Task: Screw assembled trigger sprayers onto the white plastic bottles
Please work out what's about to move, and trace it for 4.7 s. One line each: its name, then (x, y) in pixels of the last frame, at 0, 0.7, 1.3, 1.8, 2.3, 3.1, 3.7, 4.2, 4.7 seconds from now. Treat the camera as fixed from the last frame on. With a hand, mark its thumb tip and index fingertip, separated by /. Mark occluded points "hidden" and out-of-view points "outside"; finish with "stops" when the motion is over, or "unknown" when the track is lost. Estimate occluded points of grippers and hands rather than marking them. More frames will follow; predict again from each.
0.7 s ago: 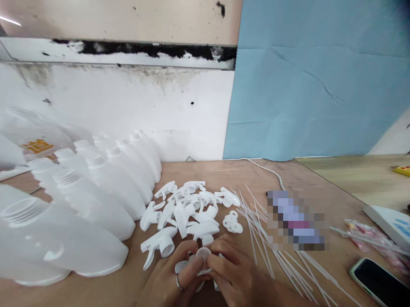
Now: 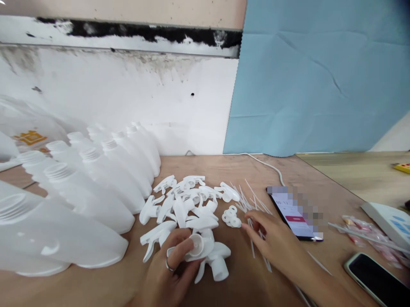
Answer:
white trigger sprayer: (199, 246) (199, 240) (197, 238) (198, 235) (199, 236) (201, 239) (200, 239) (194, 233) (199, 240)
thin plastic dip tube: hidden (254, 214) (259, 200) (236, 170) (238, 169) (226, 173) (216, 170) (235, 254) (222, 170)
left hand: (193, 253)/(198, 243) (193, 253)/(198, 241) (195, 245)/(183, 222) (198, 243)/(189, 235) (199, 245)/(192, 226) (198, 246)/(191, 234) (199, 247)/(191, 240) (194, 242)/(185, 241) (197, 248)/(188, 249)
right hand: (245, 223)/(245, 222) (257, 223)/(248, 215) (259, 203)/(255, 192) (218, 195)/(215, 202) (219, 198)/(214, 204) (216, 199)/(212, 205) (204, 220)/(209, 224) (200, 231)/(207, 234) (201, 223)/(205, 230)

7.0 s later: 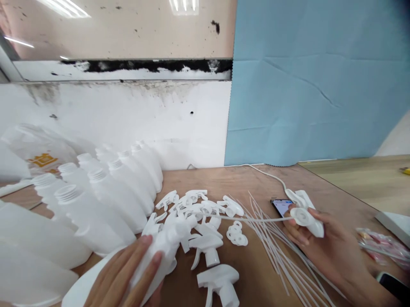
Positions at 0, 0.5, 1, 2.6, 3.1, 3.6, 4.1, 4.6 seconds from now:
white trigger sprayer: (306, 215) (301, 215) (243, 248) (242, 255) (242, 254) (246, 262) stops
thin plastic dip tube: (250, 219) (243, 237) hidden hidden hidden hidden hidden hidden
white plastic bottle: hidden hidden (159, 278) hidden hidden (162, 291) (161, 292) (162, 295)
right hand: (304, 207)/(296, 211) (297, 211)/(289, 214) (236, 258)/(229, 246) (228, 279)/(224, 261) (230, 281)/(224, 264) (226, 279)/(224, 277) (227, 289)/(223, 264) (222, 264)/(237, 286)

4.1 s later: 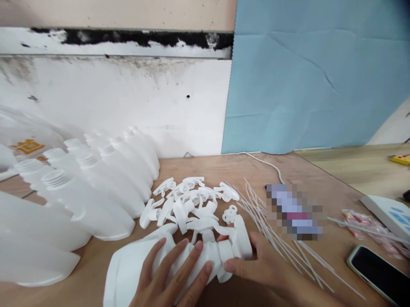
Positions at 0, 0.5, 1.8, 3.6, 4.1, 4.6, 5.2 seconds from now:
white trigger sprayer: (240, 240) (238, 240) (235, 253) (269, 148) (252, 115) (243, 115) (241, 114)
white plastic bottle: (159, 268) (160, 271) (149, 282) (224, 195) (241, 150) (235, 146) (233, 145)
white trigger sprayer: (223, 275) (223, 275) (223, 275) (223, 275) (223, 275) (223, 275) (219, 261)
left hand: (192, 290)/(209, 266) (194, 293)/(211, 270) (211, 279)/(214, 234) (197, 276)/(204, 251) (208, 295)/(205, 247) outside/(215, 258) (205, 281)/(215, 265)
right hand: (222, 263)/(219, 242) (218, 243)/(230, 261) (220, 256)/(220, 262) (227, 203)/(228, 185) (237, 161)/(245, 147) (230, 155)/(239, 144) (230, 214)/(226, 212)

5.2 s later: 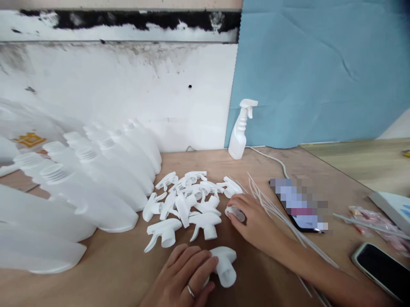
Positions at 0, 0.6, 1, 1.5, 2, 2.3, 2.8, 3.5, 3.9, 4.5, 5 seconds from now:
white trigger sprayer: (222, 260) (215, 258) (213, 253) (213, 253) (206, 258) (205, 257) (207, 255) (207, 253) (208, 251) (208, 254) (209, 255)
small white ring gasket: hidden hidden (230, 208) (217, 242) (209, 253) (210, 252) (207, 247) (206, 246) (207, 247) (208, 251) (209, 252)
thin plastic dip tube: hidden hidden hidden hidden hidden hidden hidden hidden hidden (261, 194) (269, 227)
left hand: (207, 274)/(217, 260) (198, 267)/(210, 251) (200, 263)/(209, 248) (201, 263)/(210, 247) (202, 265)/(209, 251) (198, 262)/(206, 246) (202, 263)/(210, 254) (195, 261)/(210, 253) (199, 262)/(207, 249) (198, 262)/(207, 242) (197, 264)/(207, 246)
right hand: (232, 208)/(228, 207) (233, 211)/(229, 215) (231, 210)/(228, 206) (219, 240)/(217, 239) (214, 263)/(207, 257) (216, 261)/(208, 254) (212, 263)/(208, 256) (209, 263)/(209, 255) (247, 198)/(252, 204) (257, 191)/(261, 197) (229, 224)/(228, 227)

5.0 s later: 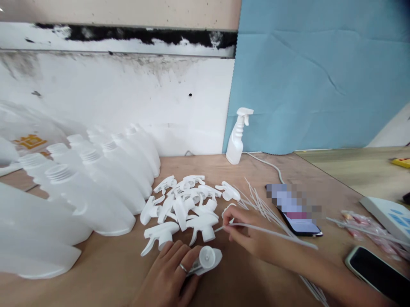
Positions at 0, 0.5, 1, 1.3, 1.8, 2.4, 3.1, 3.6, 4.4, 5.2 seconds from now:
white trigger sprayer: (207, 259) (208, 261) (208, 259) (207, 262) (205, 263) (203, 257) (284, 199) (292, 191) (296, 191) (236, 233)
thin plastic dip tube: (266, 230) (242, 213) (235, 196) (212, 197) (187, 209) (175, 208) (237, 202) (247, 197) (248, 206) hidden
white plastic bottle: (28, 252) (28, 252) (28, 252) (28, 252) (28, 252) (28, 252) (28, 252) (92, 246) (153, 240) (161, 255)
right hand: (227, 228)/(226, 231) (221, 230)/(218, 232) (218, 238)/(216, 247) (212, 249)/(212, 259) (213, 253)/(221, 271) (222, 274)/(197, 264) (286, 207)/(269, 199) (301, 189)/(290, 196) (297, 194)/(285, 194) (223, 245)/(223, 230)

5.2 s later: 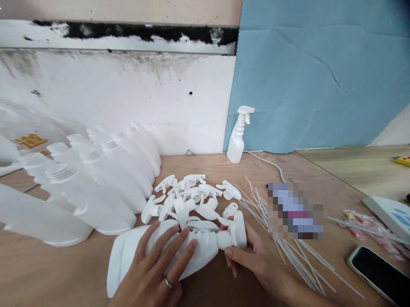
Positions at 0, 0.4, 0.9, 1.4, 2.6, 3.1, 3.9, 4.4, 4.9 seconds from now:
white trigger sprayer: (236, 233) (235, 234) (237, 236) (237, 240) (238, 239) (235, 240) (233, 253) stops
white plastic bottle: (161, 254) (161, 258) (162, 258) (164, 261) (163, 267) (160, 273) (147, 286) (145, 289) (144, 285)
left hand: (177, 267)/(197, 244) (177, 269)/(197, 244) (175, 270)/(197, 246) (179, 274)/(198, 249) (179, 279)/(198, 251) (192, 278)/(199, 254) (204, 278)/(209, 242) (201, 276)/(208, 235) (202, 277)/(208, 243)
right hand: (224, 244)/(224, 229) (226, 245)/(226, 228) (226, 244)/(224, 227) (225, 243)/(224, 232) (222, 250)/(224, 245) (220, 249)/(224, 251) (215, 270)/(211, 254) (216, 273)/(215, 258) (215, 281)/(213, 260)

